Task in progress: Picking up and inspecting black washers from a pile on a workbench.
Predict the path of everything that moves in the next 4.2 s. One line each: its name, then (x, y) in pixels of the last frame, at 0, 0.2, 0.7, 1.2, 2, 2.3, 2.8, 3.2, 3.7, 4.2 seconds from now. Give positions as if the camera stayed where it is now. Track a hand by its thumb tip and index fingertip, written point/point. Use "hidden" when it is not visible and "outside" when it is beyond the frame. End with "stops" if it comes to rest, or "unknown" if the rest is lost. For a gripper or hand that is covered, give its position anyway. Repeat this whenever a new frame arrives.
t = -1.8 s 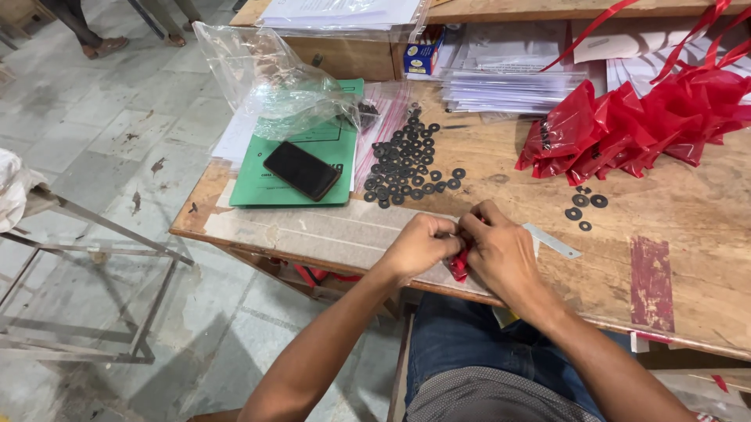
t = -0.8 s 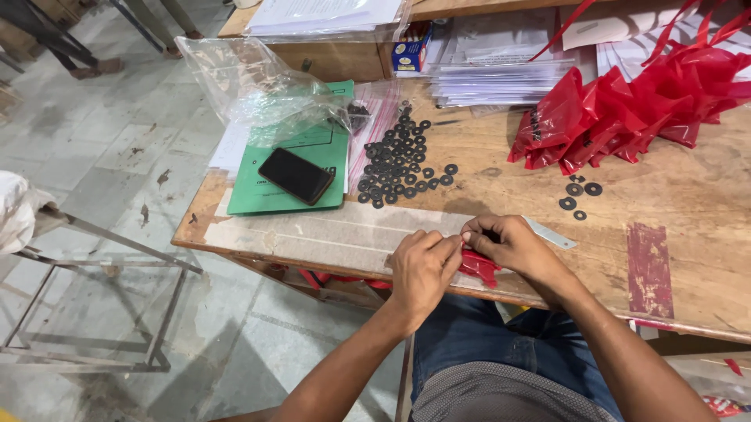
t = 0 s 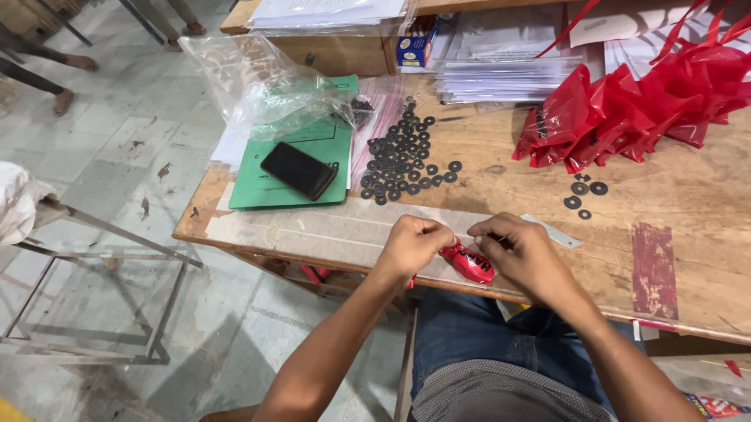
small rolled red plastic packet: (466, 261) (456, 262) (445, 257) (459, 266) (455, 257) (453, 260) (456, 260) (439, 248) (468, 123) (487, 127)
red ribbon: (412, 281) (411, 282) (411, 281) (443, 254) (449, 256) (449, 258) (450, 258) (443, 263) (448, 216) (458, 224)
left hand: (450, 236)/(455, 244) (449, 239)/(455, 246) (453, 239)/(457, 242) (453, 242)/(458, 244) (442, 255)/(444, 255) (444, 256)/(446, 255) (443, 258)/(442, 260) (438, 270)/(437, 270) (427, 285)/(427, 288) (432, 326)/(435, 316)
right hand: (480, 243)/(474, 231) (466, 256)/(462, 241) (454, 253)/(463, 242) (472, 233)/(468, 234) (477, 247)/(479, 247) (468, 251)/(469, 249) (475, 246)/(476, 245) (456, 272)/(457, 233) (490, 152)/(494, 144) (542, 293)/(551, 238)

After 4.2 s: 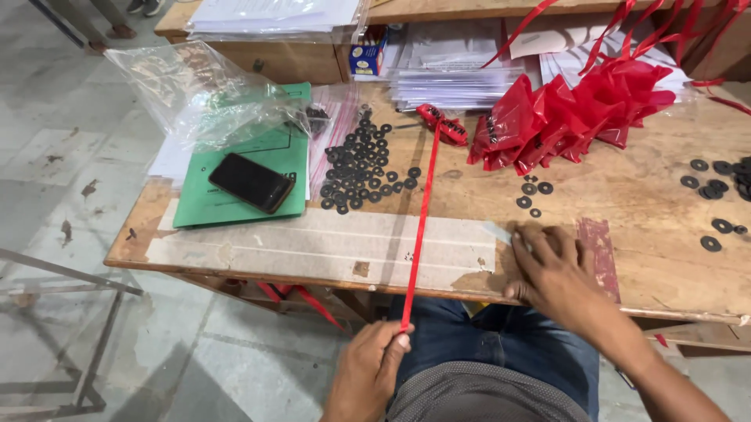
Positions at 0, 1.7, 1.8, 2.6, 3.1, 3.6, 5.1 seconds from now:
red ribbon: (421, 229) (445, 269) (438, 279) (455, 256) (451, 241) (457, 246) (466, 247)
steel cutter blade: (500, 233) hidden hidden hidden (465, 340) (456, 330) (462, 335)
left hand: (403, 336)/(405, 325) (417, 362)/(413, 351) (422, 376)/(415, 345) (469, 416)/(480, 356) (474, 359)/(471, 335) (476, 341)/(471, 336) (464, 363)/(464, 346)

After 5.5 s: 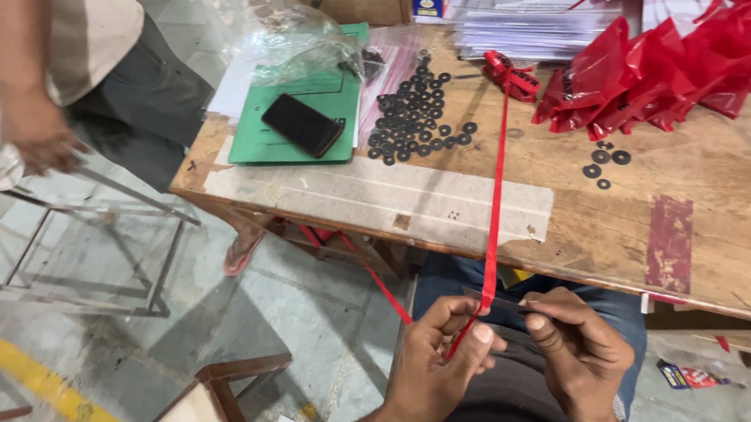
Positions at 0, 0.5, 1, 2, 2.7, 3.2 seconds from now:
red ribbon: (496, 205) (485, 204) (486, 206) (513, 195) (518, 191) (508, 193)
steel cutter blade: (495, 301) (471, 302) (466, 312) (519, 298) (527, 294) (524, 290)
left hand: (484, 324)/(486, 317) (473, 332)/(467, 325) (463, 325)/(481, 331) (525, 305)/(532, 290) (536, 297)/(539, 287) (514, 287)/(530, 289)
right hand: (529, 319)/(535, 307) (504, 323)/(505, 307) (496, 330)/(494, 315) (539, 314)/(550, 305) (555, 299)/(568, 291) (539, 297)/(560, 294)

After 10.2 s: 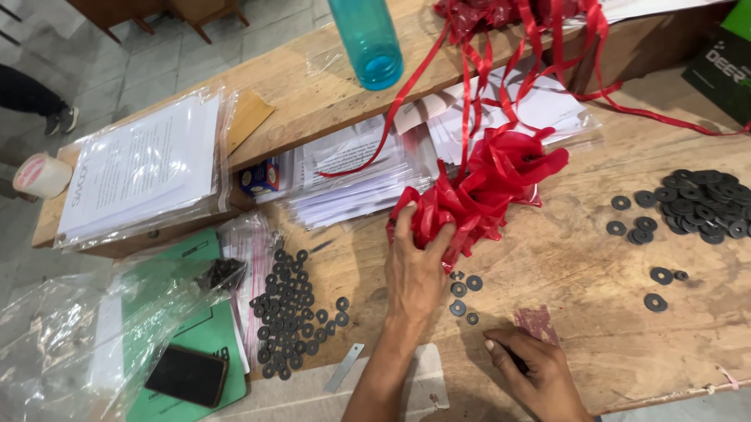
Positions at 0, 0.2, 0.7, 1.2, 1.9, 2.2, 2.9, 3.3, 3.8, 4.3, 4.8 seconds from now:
left hand: (441, 249)/(453, 222) (441, 247)/(441, 228) (436, 248)/(429, 238) (432, 247)/(424, 238) (432, 247)/(424, 238) (431, 247)/(422, 240) (429, 247)/(421, 239) (431, 245)/(422, 237) (433, 246)/(425, 236) (438, 262)/(392, 243) (423, 327)/(420, 317)
right hand: (493, 349)/(490, 335) (490, 344)/(487, 330) (486, 249)/(501, 220) (472, 226)/(476, 214) (468, 232)/(484, 212) (479, 218)/(533, 185) (477, 212)/(507, 179) (482, 208)/(504, 183) (499, 170)/(522, 153) (527, 248)/(530, 241) (514, 260)/(517, 253)

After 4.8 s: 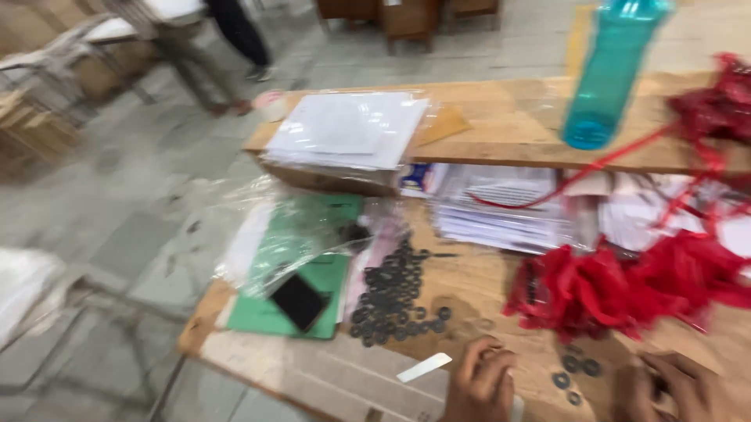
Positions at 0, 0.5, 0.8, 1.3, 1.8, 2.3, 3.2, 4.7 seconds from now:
black washer: (590, 367) (590, 367) (590, 367) (590, 367) (590, 367) (580, 363) hidden (531, 406)
left hand: (510, 375)/(515, 364) (481, 366)/(492, 363) (480, 366)/(494, 356) (517, 389)/(508, 372) (515, 374)/(513, 366) outside/(567, 395) outside/(530, 412) (490, 378)/(543, 386)
right hand: (636, 366)/(643, 361) (617, 361)/(626, 354) (619, 366)/(627, 360) (620, 373)/(630, 369) (619, 368)/(627, 362) (582, 374)/(584, 349) (599, 372)/(604, 363) (580, 411)/(583, 390)

